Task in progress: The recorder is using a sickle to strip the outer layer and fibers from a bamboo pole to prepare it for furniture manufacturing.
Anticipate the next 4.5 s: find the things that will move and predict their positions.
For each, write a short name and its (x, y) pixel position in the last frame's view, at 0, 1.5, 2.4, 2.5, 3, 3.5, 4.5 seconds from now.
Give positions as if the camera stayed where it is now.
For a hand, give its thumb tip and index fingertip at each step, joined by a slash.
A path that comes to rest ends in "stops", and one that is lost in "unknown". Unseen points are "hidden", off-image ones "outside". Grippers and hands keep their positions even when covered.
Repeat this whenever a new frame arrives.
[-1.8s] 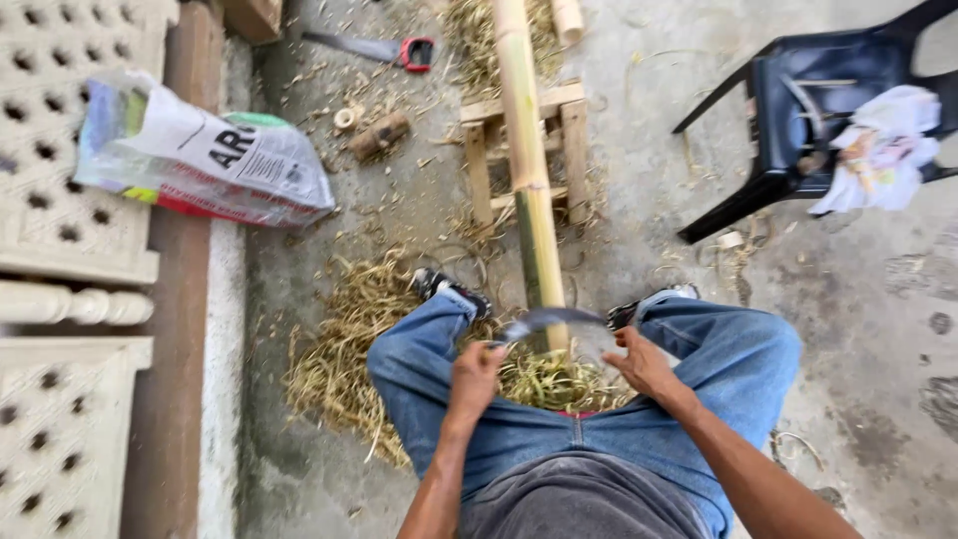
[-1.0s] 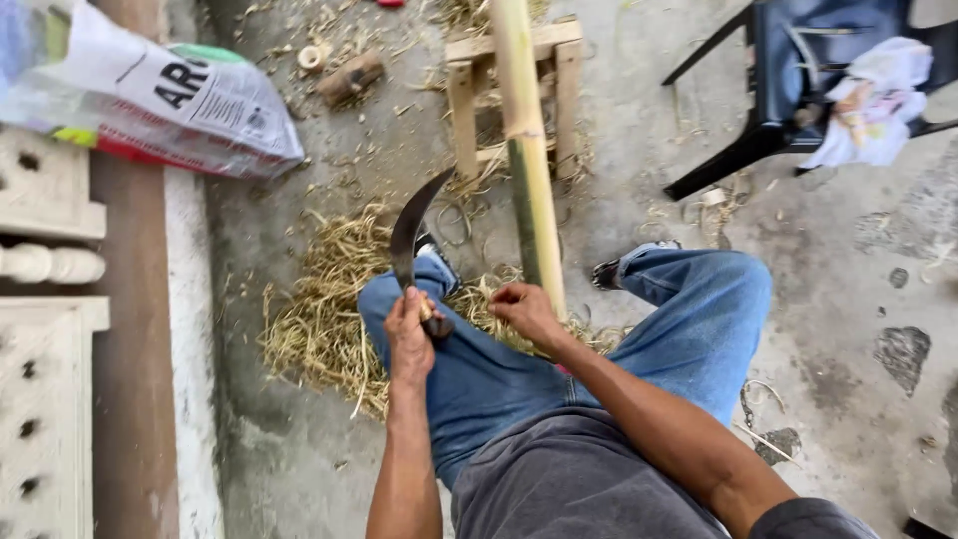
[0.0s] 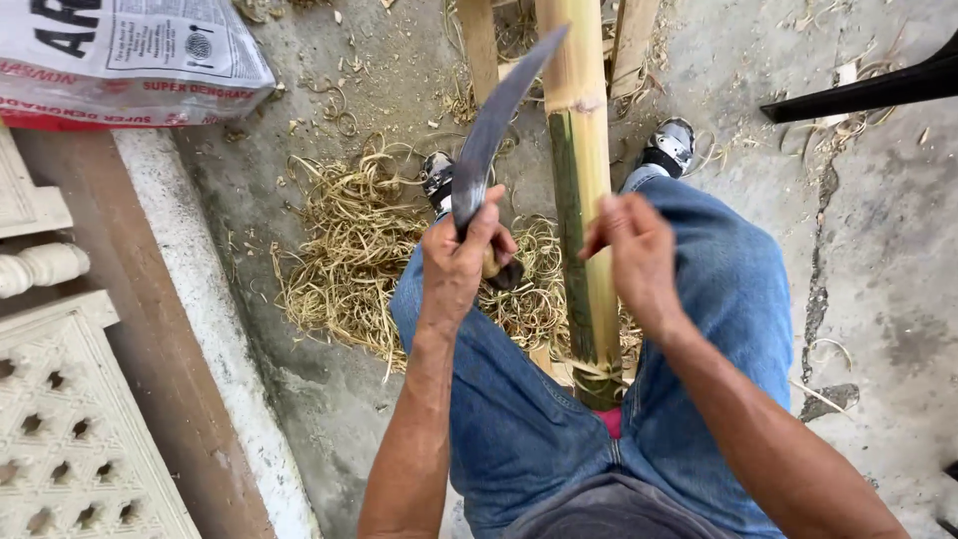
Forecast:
curved sickle: (472, 172) (499, 191) (493, 197) (500, 191) (492, 218) (508, 198) (513, 184)
left hand: (491, 210)/(504, 192) (515, 201)/(515, 222) (506, 204)/(510, 234) (517, 204)/(520, 225) (507, 226)/(509, 247) (526, 203)/(526, 227) (530, 192)/(527, 213)
right hand: (605, 201)/(596, 226) (477, 134)/(506, 151) (468, 153)/(504, 162) (475, 134)/(511, 146) (469, 159)/(503, 171) (483, 137)/(521, 153) (490, 127)/(528, 140)

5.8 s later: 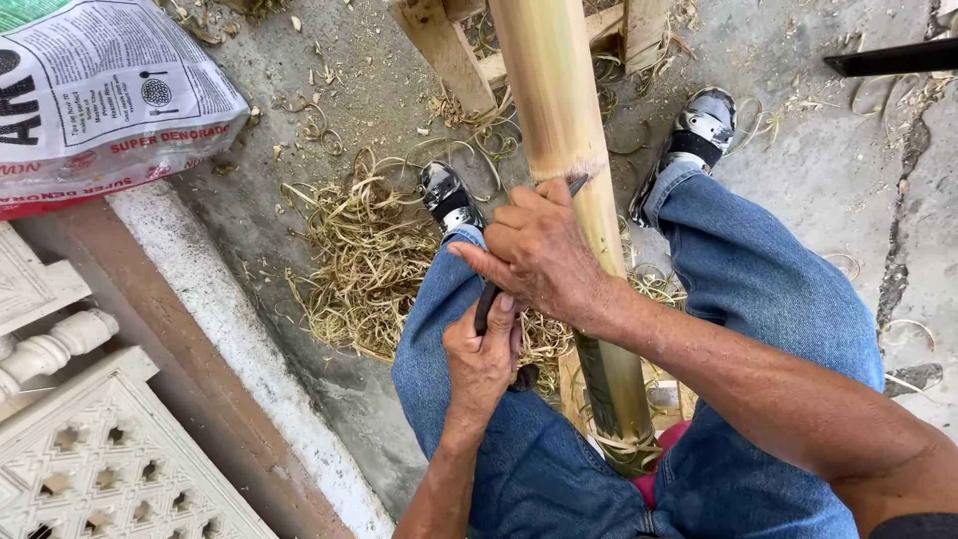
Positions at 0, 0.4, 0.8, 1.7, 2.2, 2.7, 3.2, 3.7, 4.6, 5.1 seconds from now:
curved sickle: (488, 302) (484, 298) (477, 298) (475, 293) (482, 318) (376, 312) (420, 327) (395, 406) (609, 169) (602, 16)
long partly peeled bamboo pole: (567, 162) (567, 162) (567, 162) (567, 162) (567, 162) (557, 143) (585, 160) (596, 145) stops
left hand: (507, 297)/(524, 311) (503, 296)/(518, 313) (499, 297)/(514, 316) (498, 290)/(510, 311) (499, 326)/(515, 328) (402, 370)/(434, 355) (440, 373)/(459, 375) (454, 479)/(450, 451) (541, 210)/(513, 239) (572, 68)/(524, 100)
right hand: (459, 258)/(507, 261) (461, 258)/(505, 261) (453, 255)/(499, 256) (456, 249)/(500, 251) (459, 266)/(503, 264) (549, 328)/(621, 282) (582, 347)/(586, 296) (593, 328)/(640, 275) (717, 219)/(756, 180) (634, 22)/(665, 2)

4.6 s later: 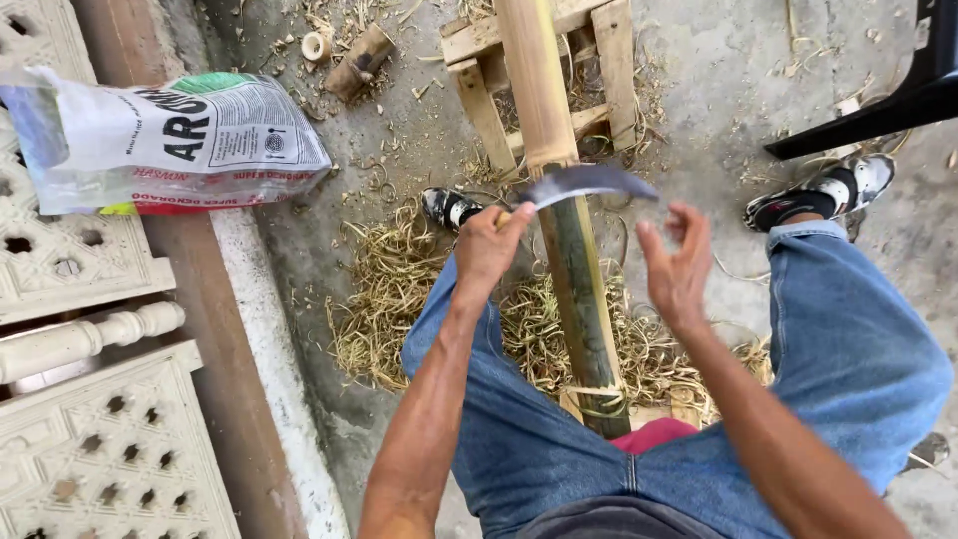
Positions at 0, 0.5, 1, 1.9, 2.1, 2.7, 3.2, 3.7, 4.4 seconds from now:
curved sickle: (566, 183) (565, 110) (578, 194) (593, 305) (581, 180) (593, 233) (627, 404) (574, 163) (572, 212)
left hand: (523, 204)/(505, 232) (546, 131)/(519, 151) (563, 211)/(534, 220) (575, 325)/(547, 339) (556, 204)/(536, 220) (577, 250)/(549, 261) (609, 413)/(587, 417) (553, 182)/(529, 195) (560, 228)/(530, 243)
right hand: (643, 227)/(671, 209) (585, 116)/(607, 112) (598, 196)/(622, 197) (621, 308)/(632, 311) (607, 179)/(610, 174) (616, 237)/(626, 234) (649, 413)/(658, 407) (601, 164)/(614, 161) (606, 215)/(618, 213)

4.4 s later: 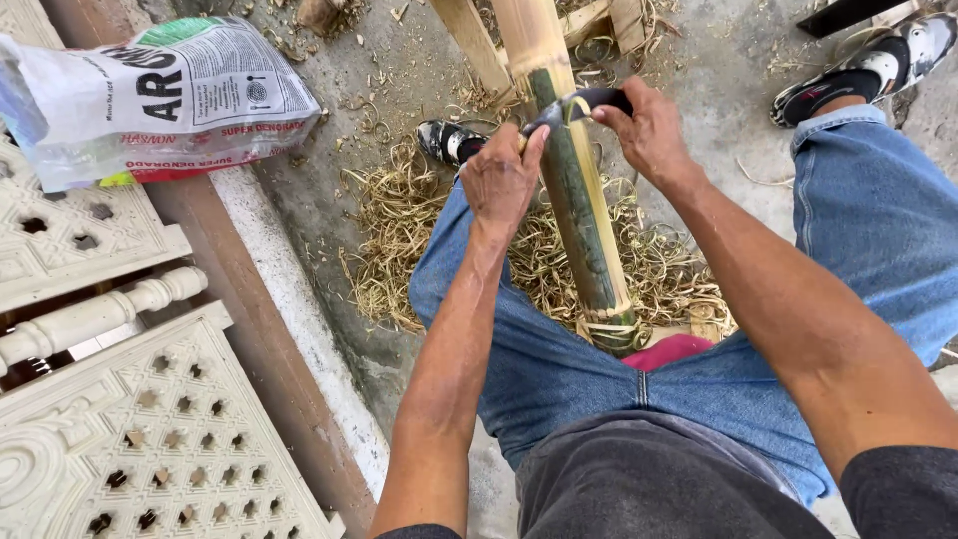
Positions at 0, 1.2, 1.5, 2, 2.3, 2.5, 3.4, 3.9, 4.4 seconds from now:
curved sickle: (558, 111) (554, 87) (592, 196) (600, 254) (549, 48) (551, 34) (622, 336) (531, 29) (561, 130)
left hand: (545, 129)/(515, 151) (538, 109)/(514, 131) (574, 218)/(547, 233) (578, 270)/(553, 286) (528, 69)/(508, 94) (532, 57)/(508, 81) (600, 337)/(572, 343) (514, 50)/(495, 73) (543, 149)/(521, 164)
right hand: (597, 110)/(612, 106) (583, 86)/(594, 72) (615, 194)/(628, 190) (637, 256)/(647, 257) (581, 45)/(585, 34) (581, 35)/(595, 25) (658, 328)/(667, 325) (562, 27)/(571, 13) (594, 130)/(620, 126)

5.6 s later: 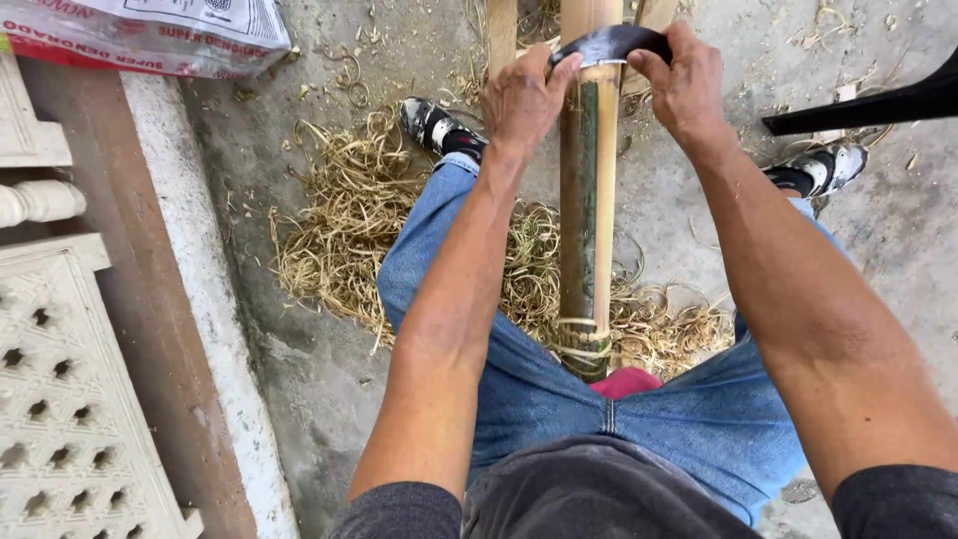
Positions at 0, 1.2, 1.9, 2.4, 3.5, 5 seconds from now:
curved sickle: (597, 45) (591, 28) (602, 141) (605, 303) (577, 132) (574, 87)
left hand: (579, 55)/(550, 73) (570, 43)/(542, 62) (583, 156)/(547, 164) (582, 317)/(550, 318) (559, 142)/(534, 146) (558, 97)/(535, 105)
right hand: (631, 52)/(656, 52) (634, 31)/(651, 38) (631, 151)/(665, 156) (629, 307)/(650, 320) (601, 136)/(635, 143) (604, 92)/(642, 97)

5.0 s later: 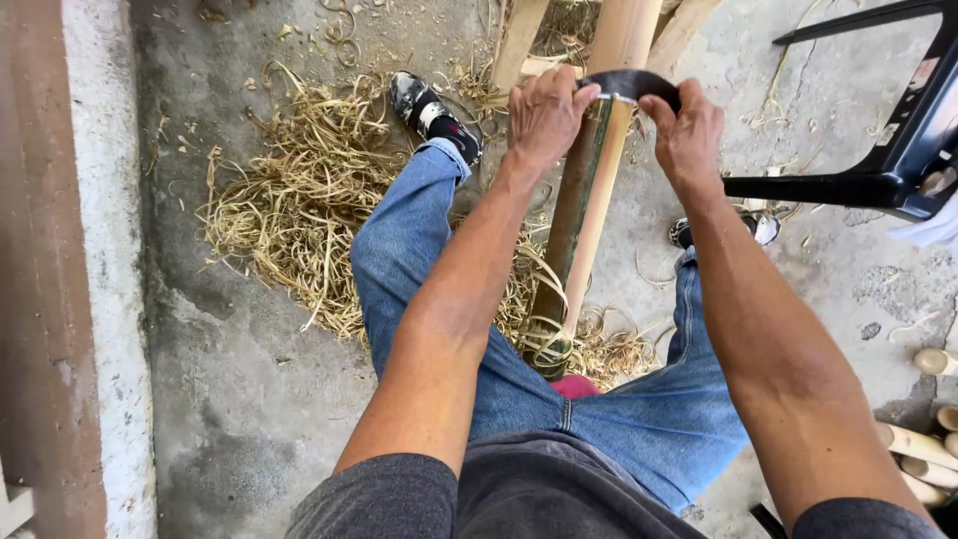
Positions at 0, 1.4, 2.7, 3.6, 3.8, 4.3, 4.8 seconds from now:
curved sickle: (618, 84) (629, 58) (571, 242) (596, 194) (571, 283) (625, 142) (640, 73)
left hand: (600, 89)/(573, 92) (608, 60)/(580, 62) (550, 242)/(531, 240) (575, 200)/(557, 192) (550, 284)/(536, 279) (595, 143)/(571, 145) (609, 81)/(584, 83)
right hand: (645, 96)/(675, 112) (662, 70)/(680, 87) (603, 262)/(614, 271) (628, 214)/(654, 230) (601, 303)/(619, 320) (657, 156)/(679, 171) (669, 87)/(696, 100)

